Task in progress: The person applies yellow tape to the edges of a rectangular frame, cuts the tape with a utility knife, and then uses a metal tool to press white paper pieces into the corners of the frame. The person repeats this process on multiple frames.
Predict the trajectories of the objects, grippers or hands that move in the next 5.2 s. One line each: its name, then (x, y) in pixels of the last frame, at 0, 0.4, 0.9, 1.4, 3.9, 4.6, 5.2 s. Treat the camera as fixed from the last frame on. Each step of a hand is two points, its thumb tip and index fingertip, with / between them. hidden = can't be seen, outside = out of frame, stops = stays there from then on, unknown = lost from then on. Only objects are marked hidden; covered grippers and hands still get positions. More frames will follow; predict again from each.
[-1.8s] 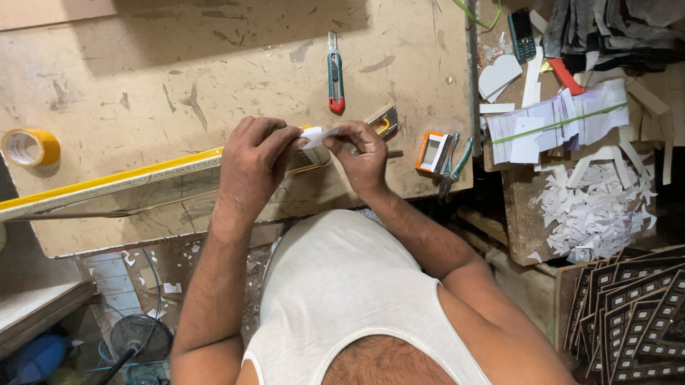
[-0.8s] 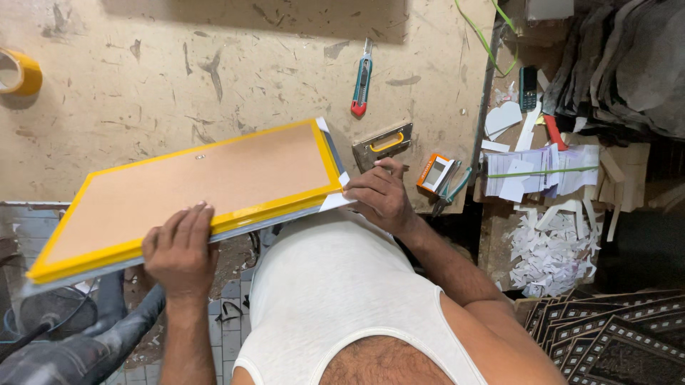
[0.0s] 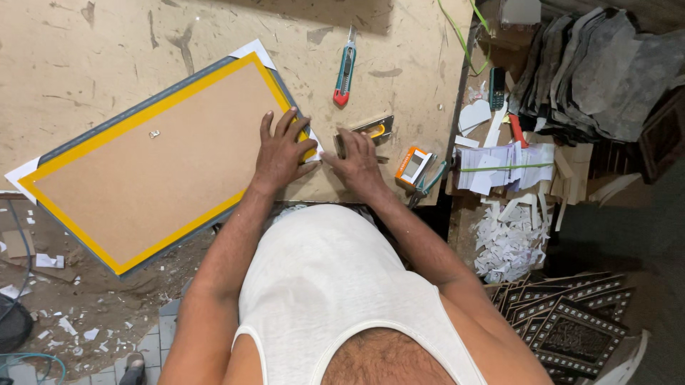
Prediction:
yellow-taped calligraphy frame: (161, 160) (161, 161) (160, 164) (161, 169) hidden outside outside
metal staple gun with yellow handle: (369, 133) (347, 162) (331, 163) (331, 162) (376, 155) stops
white paper corner piece: hidden hidden hidden hidden (506, 103) (411, 197) (445, 246)
right hand: (336, 165)/(330, 149) (346, 173)/(355, 161) (322, 172)/(338, 170) (320, 172)/(334, 169) (519, 101)/(517, 100) (420, 168)/(445, 145) (434, 254)/(452, 220)

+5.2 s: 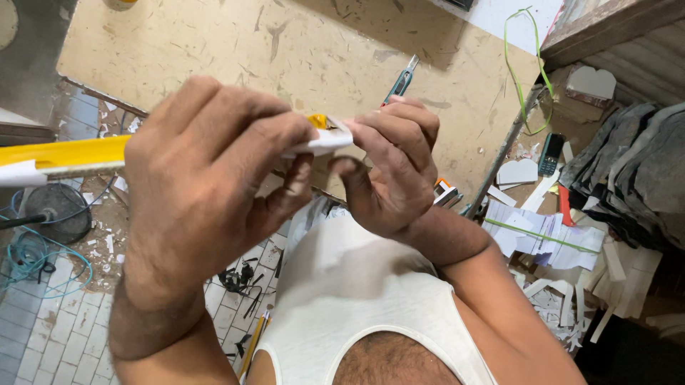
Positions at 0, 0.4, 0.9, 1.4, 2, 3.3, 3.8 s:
yellow-taped calligraphy frame: (118, 155) (251, 212) (239, 122) (239, 121) (249, 127) (268, 158) (332, 26)
metal staple gun with yellow handle: (389, 163) (389, 163) (389, 163) (394, 167) (363, 177) hidden (397, 158)
white paper corner piece: hidden (311, 104) hidden hidden hidden (261, 43) hidden
white paper corner piece: (324, 139) (313, 290) (332, 176) (340, 163) (339, 160) (406, 191) (560, 49)
left hand: (321, 163)/(294, 134) (224, 289)/(232, 234) (302, 192)/(309, 165) (339, 183)/(338, 161) (342, 175)/(338, 164) (224, 187)/(237, 175) (206, 172)/(251, 156)
right hand: (327, 162)/(350, 133) (318, 310)/(331, 262) (344, 180)/(342, 177) (355, 179)/(346, 165) (359, 184)/(372, 181) (347, 136)/(353, 94) (425, 94)/(454, 65)

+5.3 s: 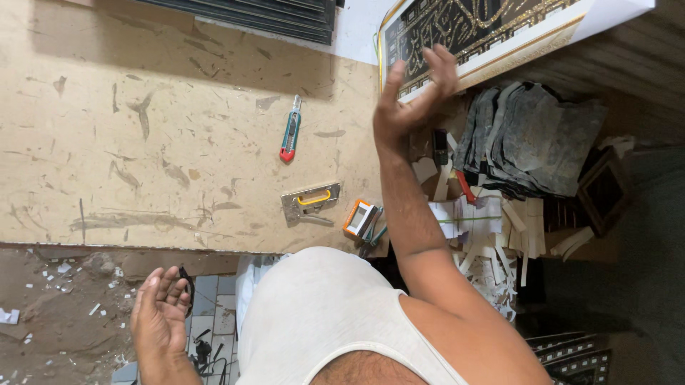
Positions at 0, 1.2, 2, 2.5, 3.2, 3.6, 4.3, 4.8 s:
yellow-taped calligraphy frame: (492, 32) (431, 29) stops
gray-edged frame with brown backing: hidden (198, 44) (125, 162) (101, 167) (78, 192) (93, 214) (92, 232) (92, 232)
yellow tape roll: hidden hidden outside outside (6, 251) (119, 302) (177, 277) (202, 304)
left hand: (154, 280)/(159, 271) (146, 322)/(151, 315) outside unknown
right hand: (403, 59)/(427, 49) (263, 116)/(250, 110) (217, 206)/(221, 196) (193, 207)/(217, 191) (187, 211)/(211, 213) (204, 244)/(226, 238) (201, 253)/(202, 247) (231, 192)/(234, 189)

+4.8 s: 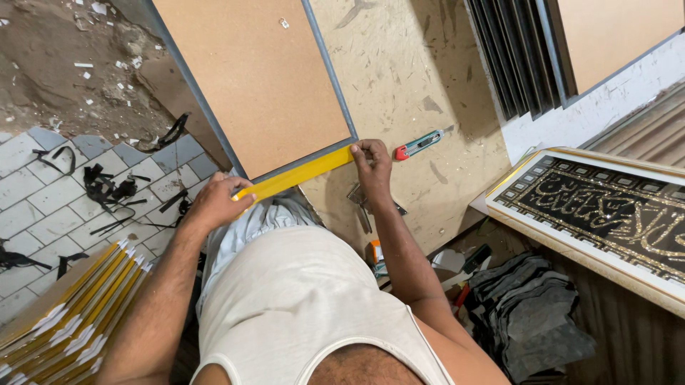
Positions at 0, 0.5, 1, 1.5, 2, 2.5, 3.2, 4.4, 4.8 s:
yellow tape roll: (233, 195) (232, 192) (230, 188) (229, 189) (240, 182) (250, 172) (242, 174) (229, 134) (234, 140)
teal and red utility knife: (420, 144) (420, 144) (420, 144) (420, 144) (420, 144) (413, 147) (288, 179) (283, 79) (283, 79)
left hand: (253, 198)/(247, 187) (254, 187)/(240, 189) (249, 178)/(243, 183) (251, 177)/(245, 182) (259, 173)/(254, 175) (269, 163)/(260, 166) (254, 162)/(254, 162) (276, 163)/(255, 133) (267, 168)/(259, 144)
right hand: (353, 147)/(356, 147) (348, 136)/(351, 136) (349, 132)/(349, 130) (348, 134)/(370, 117) (305, 178)/(313, 132) (402, 127)/(418, 124) (274, 194)/(269, 165) (280, 156)/(258, 143) (333, 129)/(312, 115)

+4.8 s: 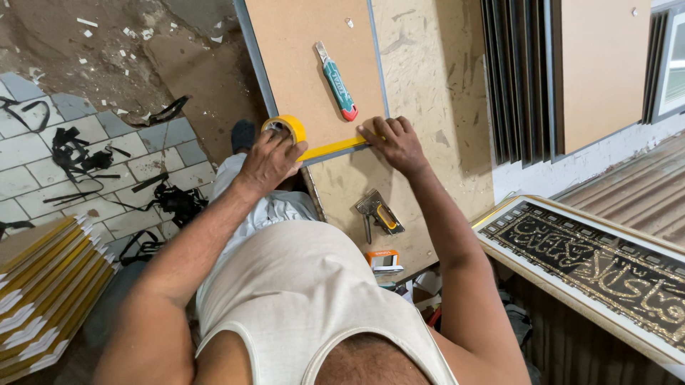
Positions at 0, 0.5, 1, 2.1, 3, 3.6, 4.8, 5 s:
gray-edged frame with brown backing: (316, 59) (316, 59) (314, 44) (314, 37) (308, 41) stops
yellow tape roll: (283, 132) (287, 133) (310, 146) outside outside outside outside outside
left hand: (300, 164)/(305, 140) (303, 165)/(306, 144) (324, 179)/(329, 156) outside outside outside outside outside
right hand: (368, 142)/(356, 125) (323, 159)/(310, 143) (426, 133)/(437, 120) (314, 153)/(326, 164) (291, 155)/(288, 156) (328, 178)/(329, 181) (325, 170)/(341, 186) (309, 136)/(329, 145)

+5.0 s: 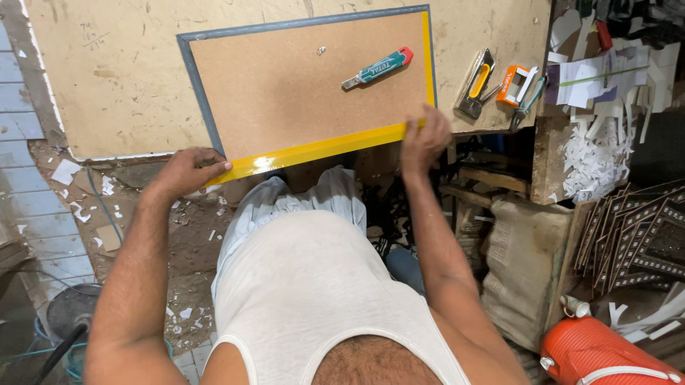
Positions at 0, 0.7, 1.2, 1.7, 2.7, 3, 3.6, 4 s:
gray-edged frame with brown backing: (316, 91) (316, 91) (316, 91) (316, 91) (316, 91) (316, 91) (316, 91) (332, 70)
yellow tape roll: (211, 173) (211, 172) (212, 164) (213, 164) (190, 164) (199, 127) (220, 135) (230, 135)
teal and red utility knife: (380, 67) (380, 67) (317, 86) (249, 177) (286, 70) stops
left hand: (230, 168)/(224, 168) (228, 167)/(223, 166) (228, 162)/(216, 156) (218, 159)/(218, 156) (209, 170)/(184, 147) (241, 161)/(221, 133) (248, 160)/(243, 141) (261, 160)/(254, 135)
right hand: (404, 116)/(421, 102) (411, 126)/(450, 95) (316, 99)/(317, 91) (227, 181)/(244, 180) (237, 152)/(221, 139) (247, 155)/(222, 148) (408, 124)/(394, 117) (411, 124)/(400, 113)

